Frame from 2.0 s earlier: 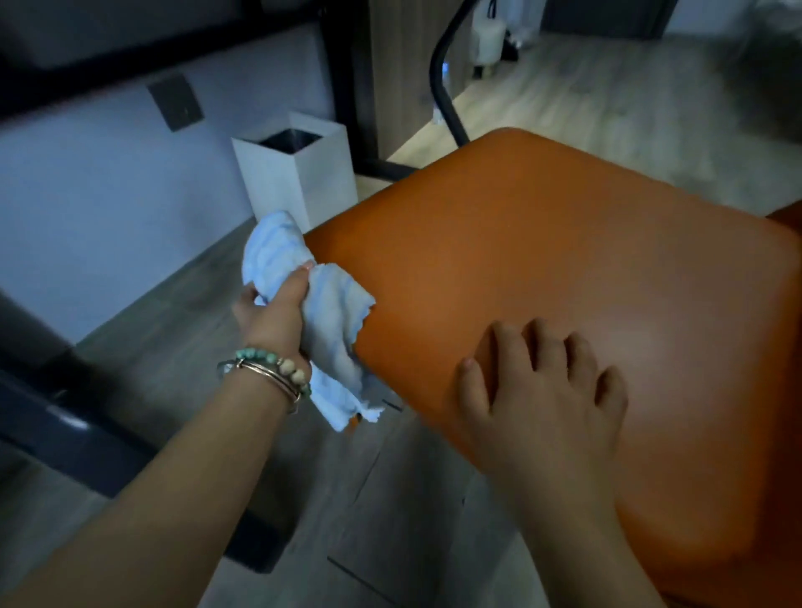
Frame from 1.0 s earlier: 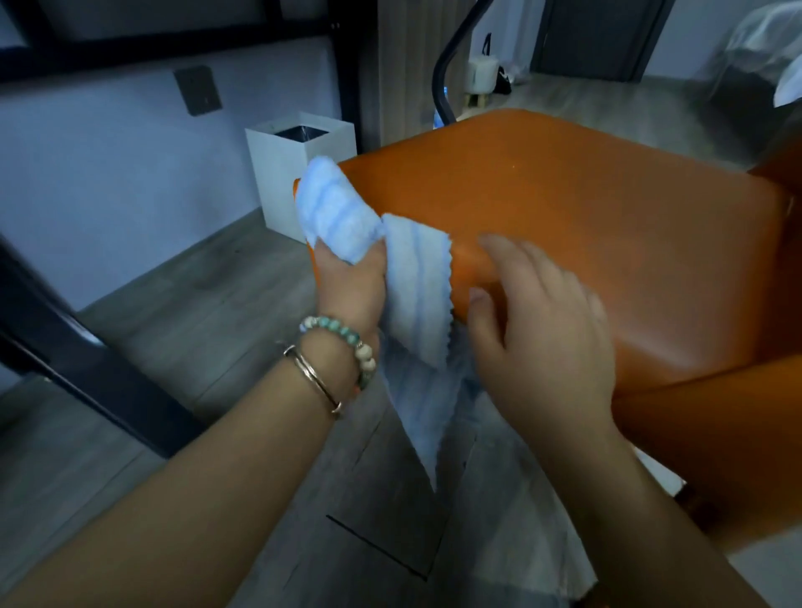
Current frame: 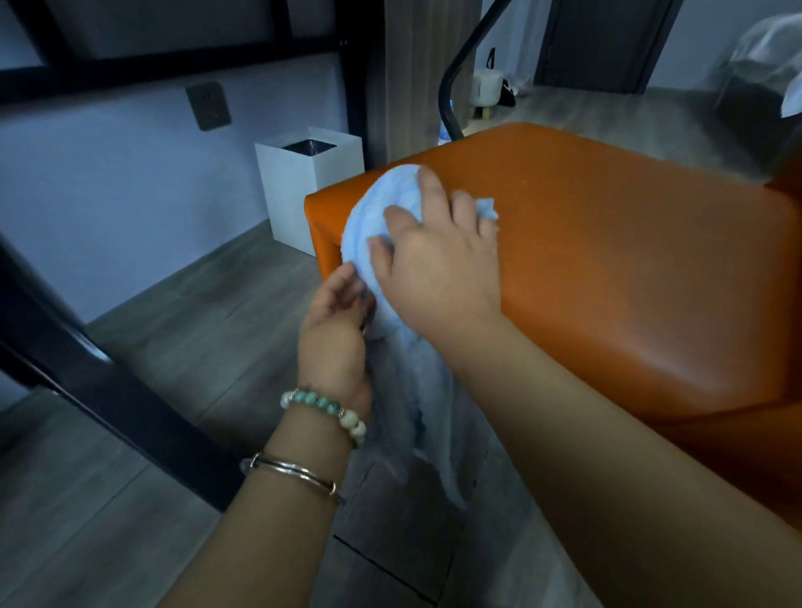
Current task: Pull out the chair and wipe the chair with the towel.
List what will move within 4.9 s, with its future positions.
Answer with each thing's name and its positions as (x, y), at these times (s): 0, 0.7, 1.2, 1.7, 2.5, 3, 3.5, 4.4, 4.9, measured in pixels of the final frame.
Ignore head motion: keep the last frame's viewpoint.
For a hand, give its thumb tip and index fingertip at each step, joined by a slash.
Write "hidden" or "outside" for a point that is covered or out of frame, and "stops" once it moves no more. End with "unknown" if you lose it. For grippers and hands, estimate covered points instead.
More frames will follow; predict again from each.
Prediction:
light blue striped towel: (388, 307) (382, 269) (365, 238) (373, 259) (433, 258) (385, 208) (352, 175) outside hidden
left hand: (367, 303)/(359, 261) (396, 296)/(432, 296) (348, 238)/(330, 216) (417, 226)/(401, 196) (590, 273)/(586, 254) unknown
right hand: (381, 236)/(390, 215) (395, 293)/(388, 240) (372, 346)/(392, 267) (487, 425)/(496, 376) (601, 248)/(616, 242) unknown

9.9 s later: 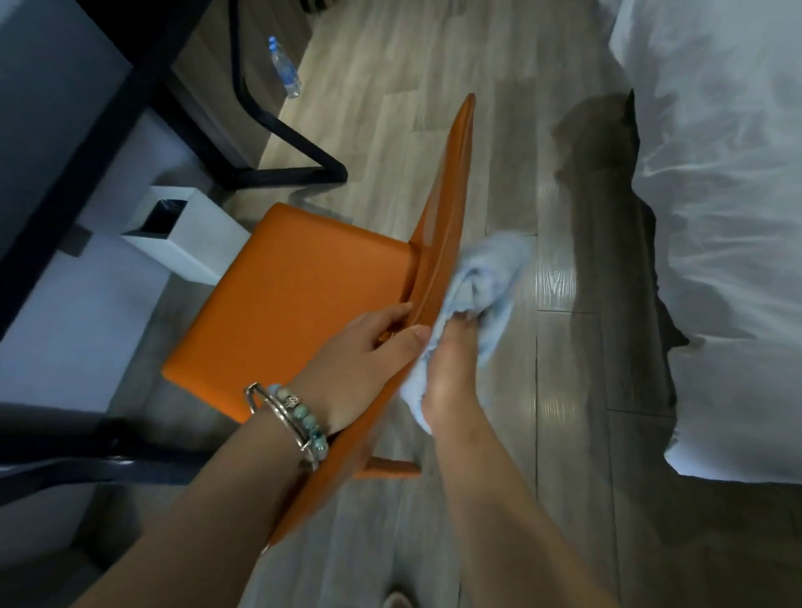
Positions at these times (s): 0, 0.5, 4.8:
light blue striped towel: hidden (430, 376) (384, 486)
left hand: (428, 322)/(426, 301) (363, 430)/(380, 355) (295, 479)/(305, 465)

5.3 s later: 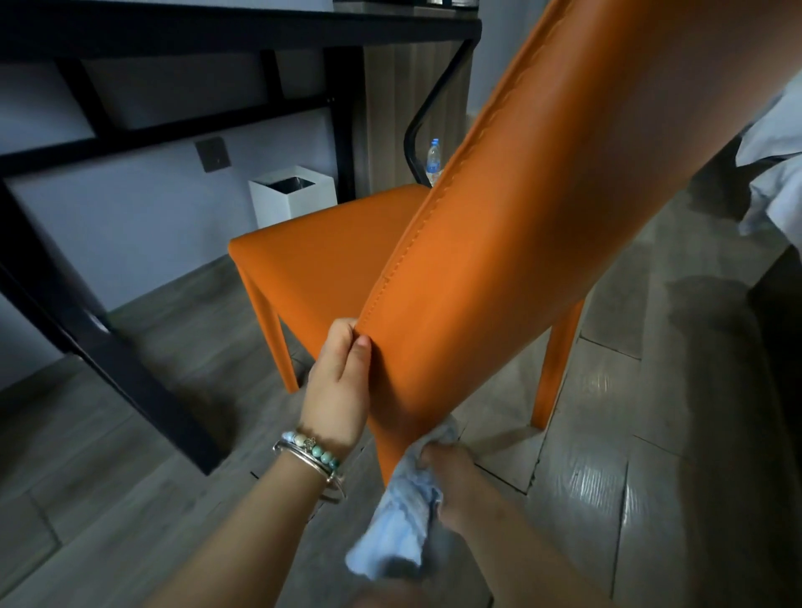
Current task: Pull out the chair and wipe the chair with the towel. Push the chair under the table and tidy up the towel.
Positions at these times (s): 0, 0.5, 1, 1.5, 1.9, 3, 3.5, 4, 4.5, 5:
light blue striped towel: (403, 501) (400, 508) hidden hidden outside outside outside outside (640, 49) (470, 52)
orange leather chair: (432, 276) (432, 276) (432, 276) (432, 276) (432, 276) (447, 267) (445, 284) (443, 282) (390, 246) (336, 207)
left hand: (363, 337)/(376, 345) (372, 341)/(351, 345) unknown
right hand: (419, 450)/(414, 453) (446, 414)/(408, 432) unknown

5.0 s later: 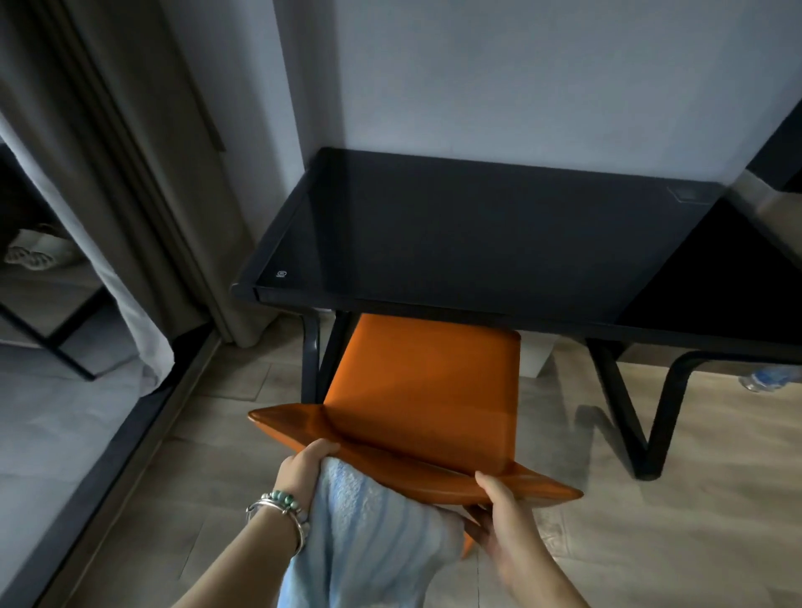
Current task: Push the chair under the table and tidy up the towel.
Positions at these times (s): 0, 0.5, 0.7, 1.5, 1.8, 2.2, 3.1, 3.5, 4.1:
light blue striped towel: (370, 537) (396, 448) (392, 415) (373, 374) (384, 330) (342, 227) (496, 293) (666, 341) (623, 274)
orange leather chair: (420, 420) (423, 388) (420, 374) (414, 353) (386, 358) stops
left hand: (342, 445)/(343, 458) (372, 370)/(365, 387) (373, 340)/(361, 364) (330, 301)/(324, 330) (349, 274)/(370, 297) (253, 257)/(262, 263) (464, 279)/(460, 274) (594, 292)/(589, 287) (559, 252)/(554, 249)
right hand: (470, 470)/(474, 461) (478, 382)/(480, 386) (470, 359)/(473, 366) (458, 320)/(445, 363) (372, 346)/(384, 280) (344, 225)/(351, 194) (508, 314)/(494, 281) (678, 349)/(681, 323) (636, 259)/(647, 236)

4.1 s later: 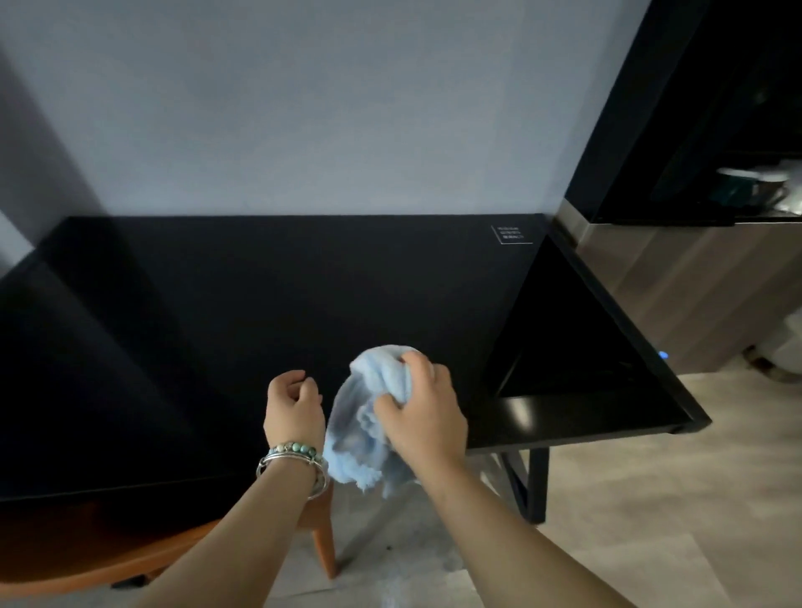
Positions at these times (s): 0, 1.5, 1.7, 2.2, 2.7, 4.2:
light blue striped towel: (370, 414) outside (795, 361) (737, 294) (706, 298) (726, 208)
left hand: (304, 379)/(303, 371) (679, 381)/(685, 377) (704, 347)/(692, 342) (693, 294)/(696, 295) (702, 263)/(680, 269) (711, 186)/(690, 191)
right hand: (384, 389)/(400, 349) outside outside (775, 264)/(780, 253) (756, 268)/(788, 270) (751, 187)/(739, 194)

